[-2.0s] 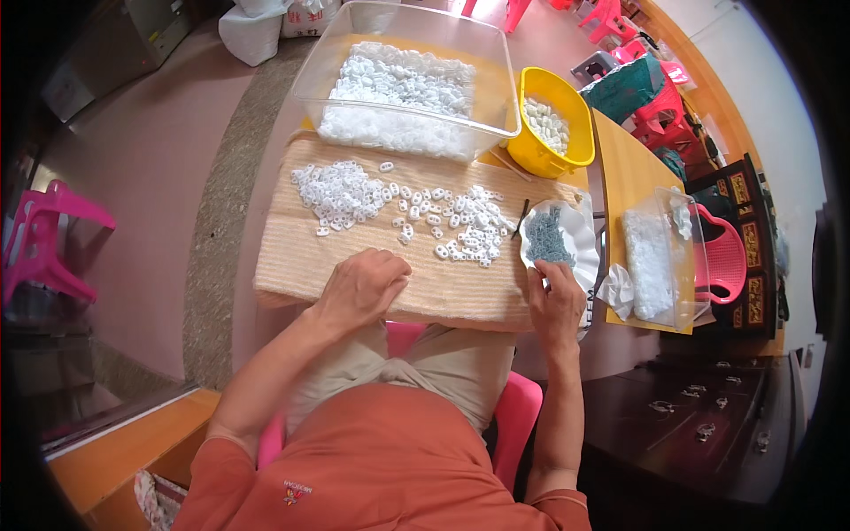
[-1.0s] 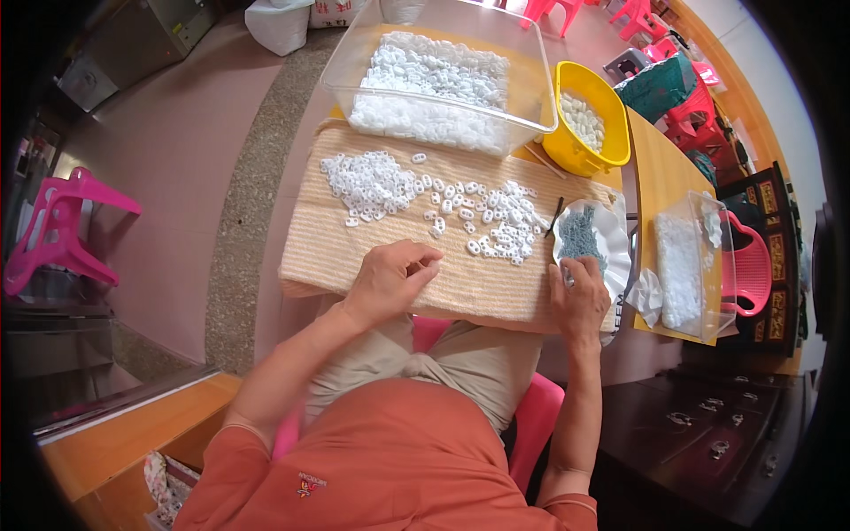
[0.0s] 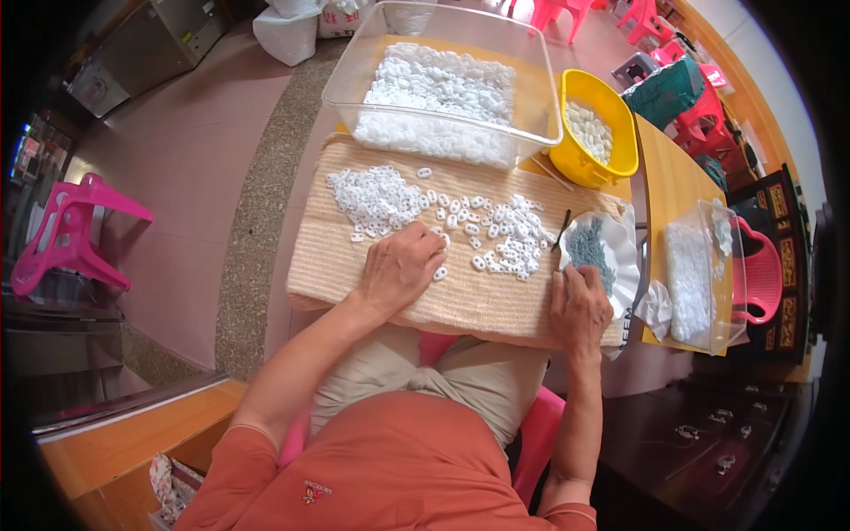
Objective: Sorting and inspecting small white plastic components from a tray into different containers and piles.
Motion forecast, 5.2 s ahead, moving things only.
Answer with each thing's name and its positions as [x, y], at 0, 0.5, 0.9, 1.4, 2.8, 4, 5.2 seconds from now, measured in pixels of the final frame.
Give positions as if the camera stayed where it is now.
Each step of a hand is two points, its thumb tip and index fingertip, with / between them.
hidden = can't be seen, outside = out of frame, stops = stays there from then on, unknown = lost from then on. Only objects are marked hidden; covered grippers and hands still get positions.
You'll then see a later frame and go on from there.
small white oval plastic component: [442, 247] hidden hidden hidden [509, 322] [492, 313] [497, 320]
left hand: [440, 256]/[437, 248] [437, 259]/[433, 253] [437, 261]/[432, 256] [436, 262]/[431, 258] [505, 312]/[511, 318] [495, 307]/[489, 304] [496, 320]/[496, 321]
right hand: [562, 279]/[569, 271] [563, 280]/[567, 274] [564, 280]/[568, 270] [563, 283]/[566, 273] [523, 297]/[518, 293] [505, 302]/[495, 302] [507, 316]/[503, 318]

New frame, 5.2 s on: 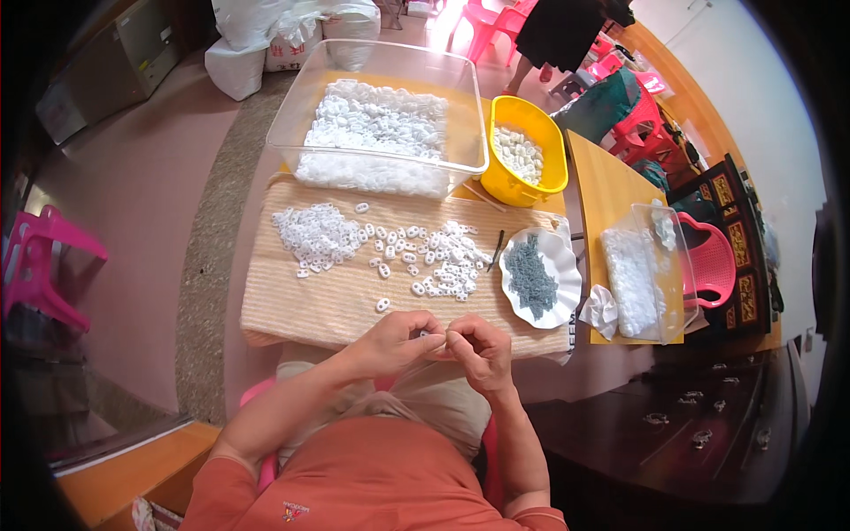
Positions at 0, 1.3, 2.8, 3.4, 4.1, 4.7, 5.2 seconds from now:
small white oval plastic component: [442, 340] [434, 338] [436, 330] [432, 329] [439, 330] [440, 332] [427, 311]
left hand: [442, 340]/[442, 342] [431, 333]/[433, 340] [426, 333]/[431, 323] [425, 333]/[433, 324] [430, 337]/[441, 322] [434, 336]/[444, 326] [424, 313]/[429, 287]
right hand: [451, 336]/[448, 338] [441, 339]/[436, 330] [448, 328]/[444, 321] [444, 328]/[439, 321] [451, 329]/[445, 322] stops

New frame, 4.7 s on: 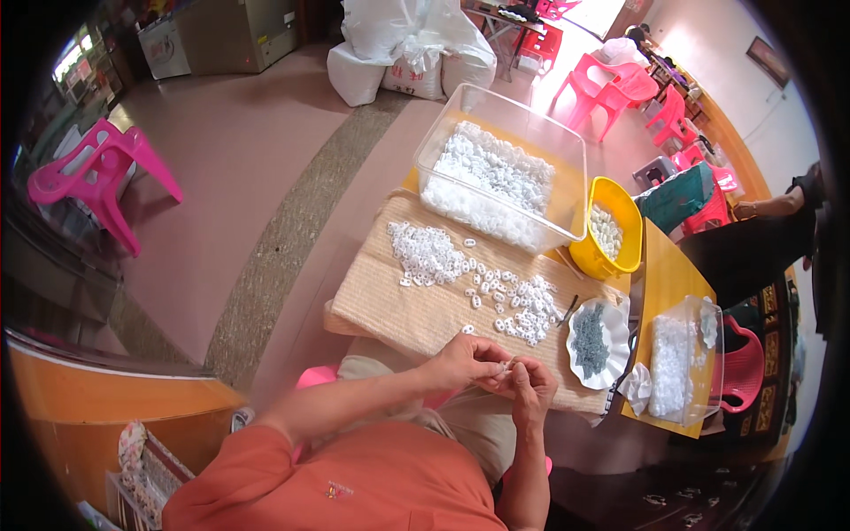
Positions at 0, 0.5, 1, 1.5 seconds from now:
small white oval plastic component: [506, 366] [506, 343] [543, 164] hidden
left hand: [502, 368]/[511, 362] [504, 345]/[512, 324] [547, 162]/[523, 117] [525, 290]/[531, 278]

